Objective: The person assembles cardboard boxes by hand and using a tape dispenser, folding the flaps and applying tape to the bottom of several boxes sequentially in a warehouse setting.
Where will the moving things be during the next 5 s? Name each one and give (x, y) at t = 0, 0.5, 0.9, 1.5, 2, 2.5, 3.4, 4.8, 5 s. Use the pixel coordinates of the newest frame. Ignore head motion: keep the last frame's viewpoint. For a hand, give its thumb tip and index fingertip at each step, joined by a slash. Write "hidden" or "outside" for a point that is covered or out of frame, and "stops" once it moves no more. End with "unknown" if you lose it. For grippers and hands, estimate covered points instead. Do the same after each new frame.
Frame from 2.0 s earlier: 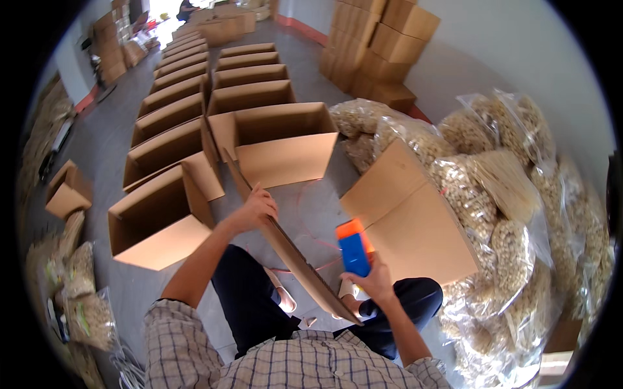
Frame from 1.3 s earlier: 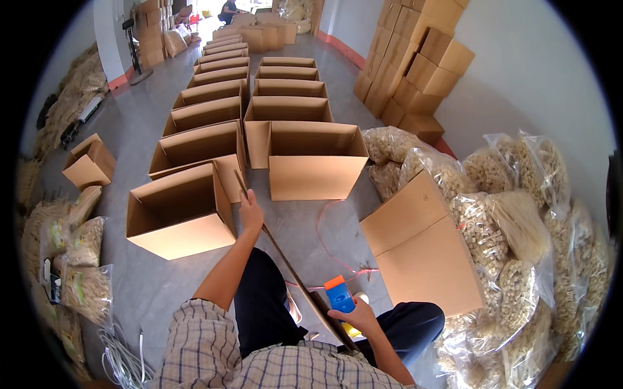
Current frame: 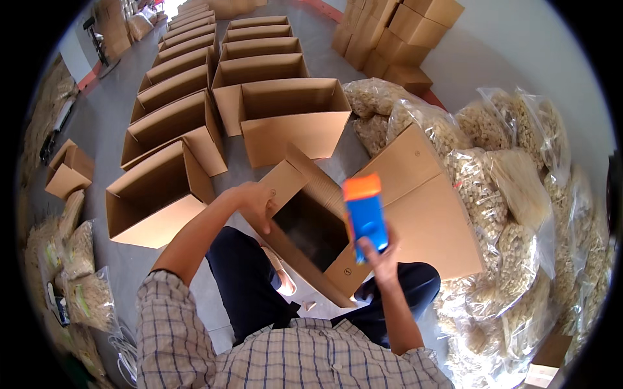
blue and orange tape dispenser: (366, 216) (334, 251) (323, 223) (302, 218) (298, 222) (309, 237) (366, 298) (342, 274) (349, 255)
brown cardboard box: (310, 229) (306, 236) (299, 238) (304, 238) (302, 236) (305, 246) (308, 239) (283, 196) (291, 200)
left hand: (267, 232)/(275, 202) (272, 182)/(268, 172) (269, 182)/(271, 176) (266, 177)/(265, 173) (271, 181)/(266, 183) (271, 203)/(270, 205) (269, 175)/(260, 181) (262, 158)/(251, 144) (251, 157)/(235, 151)
right hand: (363, 237)/(371, 226) (330, 265)/(337, 256) (330, 235)/(330, 227) (311, 226)/(309, 216) (306, 234)/(308, 223) (315, 249)/(316, 242) (372, 306)/(372, 304) (336, 262)/(332, 271) (361, 246)/(353, 254)

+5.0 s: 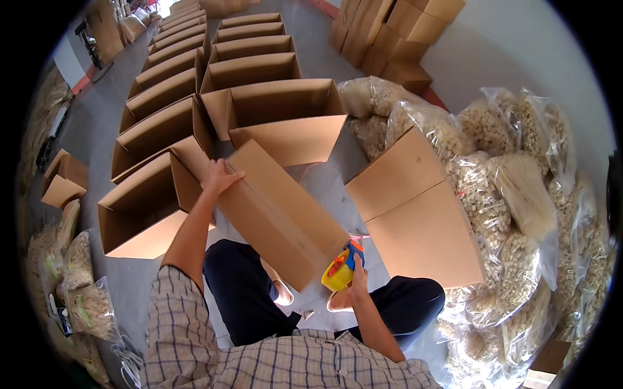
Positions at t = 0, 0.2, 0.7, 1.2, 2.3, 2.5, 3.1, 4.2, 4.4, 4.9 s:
blue and orange tape dispenser: (344, 265) (368, 274) (408, 214) (435, 243) (466, 228) (462, 227) (448, 247) (316, 271) (299, 286) (335, 268)
brown cardboard box: (279, 214) (288, 227) (268, 114) (295, 175) (257, 106) stops
brown cardboard box: (419, 212) (419, 212) (419, 212) (419, 212) (419, 212) (419, 212) (399, 220) (271, 251) (259, 253) (262, 242)
left hand: (237, 168)/(221, 162) (233, 184)/(216, 179) (124, 222)/(132, 205) (267, 200)/(281, 208) (256, 146)/(261, 149) (316, 188)/(317, 180) (411, 228)/(427, 214) (241, 210)/(240, 194) (211, 186)/(203, 181) (210, 203)/(200, 188)
right hand: (355, 256)/(347, 264) (376, 256)/(373, 258) (414, 225)/(413, 215) (434, 253)/(435, 241) (447, 236)/(465, 233) (445, 233)/(462, 229) (429, 258)/(454, 250) (309, 300)/(326, 268) (294, 314)/(310, 281) (321, 290)/(347, 275)

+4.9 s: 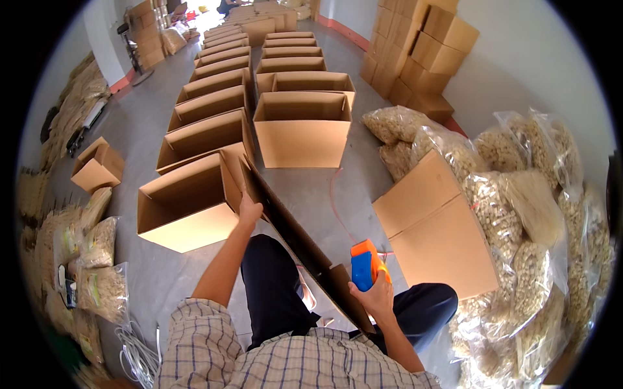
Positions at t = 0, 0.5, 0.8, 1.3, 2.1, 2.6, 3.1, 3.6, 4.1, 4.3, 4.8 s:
blue and orange tape dispenser: (366, 266) (446, 289) (380, 281) (389, 236) (357, 244) (367, 239) (365, 240) (368, 240) (359, 237) (345, 233) (328, 225)
brown cardboard box: (300, 243) (338, 244) (340, 245) (333, 245) (336, 254) (339, 252) (337, 252) (336, 254) (333, 258) (334, 259) (340, 259)
left hand: (259, 201)/(250, 187) (271, 199)/(287, 189) (294, 224)/(302, 201) (292, 253)/(306, 231) (303, 205)/(302, 195) (303, 209)/(303, 196) (302, 206)/(302, 195) (298, 201)/(297, 198) (294, 206)/(295, 206) (296, 205)/(296, 200) (300, 206)/(300, 200)
right hand: (352, 285)/(375, 275) (438, 304)/(447, 296) (374, 305)/(388, 289) (387, 252)/(392, 242) (352, 256)/(364, 248) (363, 249)/(373, 243) (362, 250)/(370, 244) (368, 249)/(372, 245) (364, 246)/(365, 241) (351, 243)/(349, 238) (336, 230)/(333, 229)

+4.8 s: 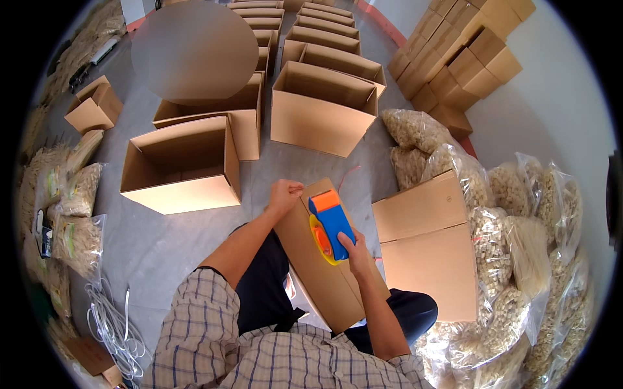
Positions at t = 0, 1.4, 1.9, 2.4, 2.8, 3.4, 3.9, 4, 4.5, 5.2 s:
blue and orange tape dispenser: (331, 226) (334, 248) (334, 246) (368, 313) (359, 300) (385, 334) (337, 286) (332, 295) (364, 286) (430, 232)
brown cardboard box: (328, 255) (322, 257) (321, 257) (323, 254) (314, 233) (305, 214) (305, 208) (309, 208) (323, 228) (359, 116)
left hand: (300, 192)/(302, 186) (287, 192)/(284, 193) (290, 194)/(284, 199) (300, 183)/(287, 193) (308, 196)/(307, 172) (311, 222)/(308, 177) (311, 217)/(310, 171) (314, 211)/(310, 171) (290, 174)/(273, 166) (203, 124)/(206, 111)
right hand: (339, 234)/(334, 230) (343, 257)/(342, 252) (341, 255)/(340, 252) (373, 320)/(372, 315) (366, 307)/(365, 305) (383, 333)/(387, 336) (319, 279)/(331, 286) (327, 287)/(334, 295) (375, 276)/(367, 282) (428, 238)/(426, 234)

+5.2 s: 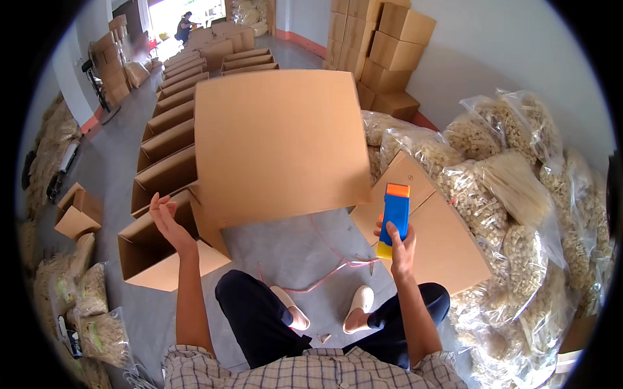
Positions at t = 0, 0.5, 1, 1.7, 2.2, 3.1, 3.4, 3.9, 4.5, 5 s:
blue and orange tape dispenser: (394, 218) (456, 246) (489, 248) (471, 242) (461, 256) (476, 258) (521, 269) (407, 252) (324, 306) (339, 303)
brown cardboard box: (280, 148) (300, 187) (286, 177) (282, 165) stops
brown cardboard box: (428, 229) (428, 229) (428, 229) (428, 229) (407, 238) (387, 243) (358, 226) (293, 260) (275, 265) (274, 267)
left hand: (165, 204)/(164, 193) (290, 219)/(295, 228) (265, 193)/(269, 193) (341, 203)/(339, 192) (415, 240)/(432, 225) (400, 238)/(401, 237) (355, 210)/(361, 205) (283, 246)/(290, 245) (226, 208)/(223, 204) (212, 203)/(206, 201)
right hand: (393, 224)/(393, 221) (452, 256)/(456, 249) (471, 261)/(493, 256) (454, 251)/(469, 246) (443, 267)/(463, 260) (458, 275)/(476, 269) (495, 287)/(521, 271) (394, 281)/(418, 255) (312, 333)/(334, 309) (320, 320)/(346, 303)

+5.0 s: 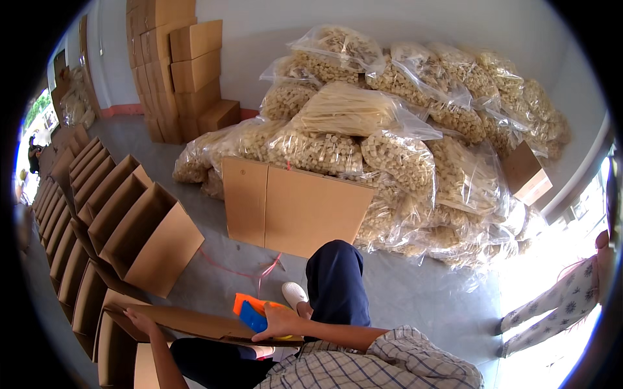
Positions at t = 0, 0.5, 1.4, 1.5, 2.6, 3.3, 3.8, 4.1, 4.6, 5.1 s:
blue and orange tape dispenser: (259, 315) (267, 294) (310, 307) (307, 306) (309, 301) (250, 310) (251, 309) (253, 306) (252, 305) (240, 255)
brown cardboard box: (202, 324) (196, 320) (227, 306) (227, 307) (238, 304) (233, 306) (232, 304) (233, 303) (232, 300) (230, 294)
left hand: (126, 310)/(123, 311) (131, 309)/(125, 313) (160, 295)/(158, 274) (158, 299)/(156, 277) (178, 310)/(174, 283) (191, 319)/(176, 287) (190, 346)/(181, 302) (190, 343)/(184, 303) (189, 340)/(188, 305) (204, 311)/(187, 280)
right hand: (256, 339)/(267, 310) (259, 324)/(270, 298) (328, 313)/(323, 297) (323, 313)/(318, 298) (324, 311)/(317, 297) (256, 316)/(261, 309) (258, 316)/(260, 308) (259, 312)/(261, 306) (259, 311)/(262, 307) (250, 260)/(251, 247)

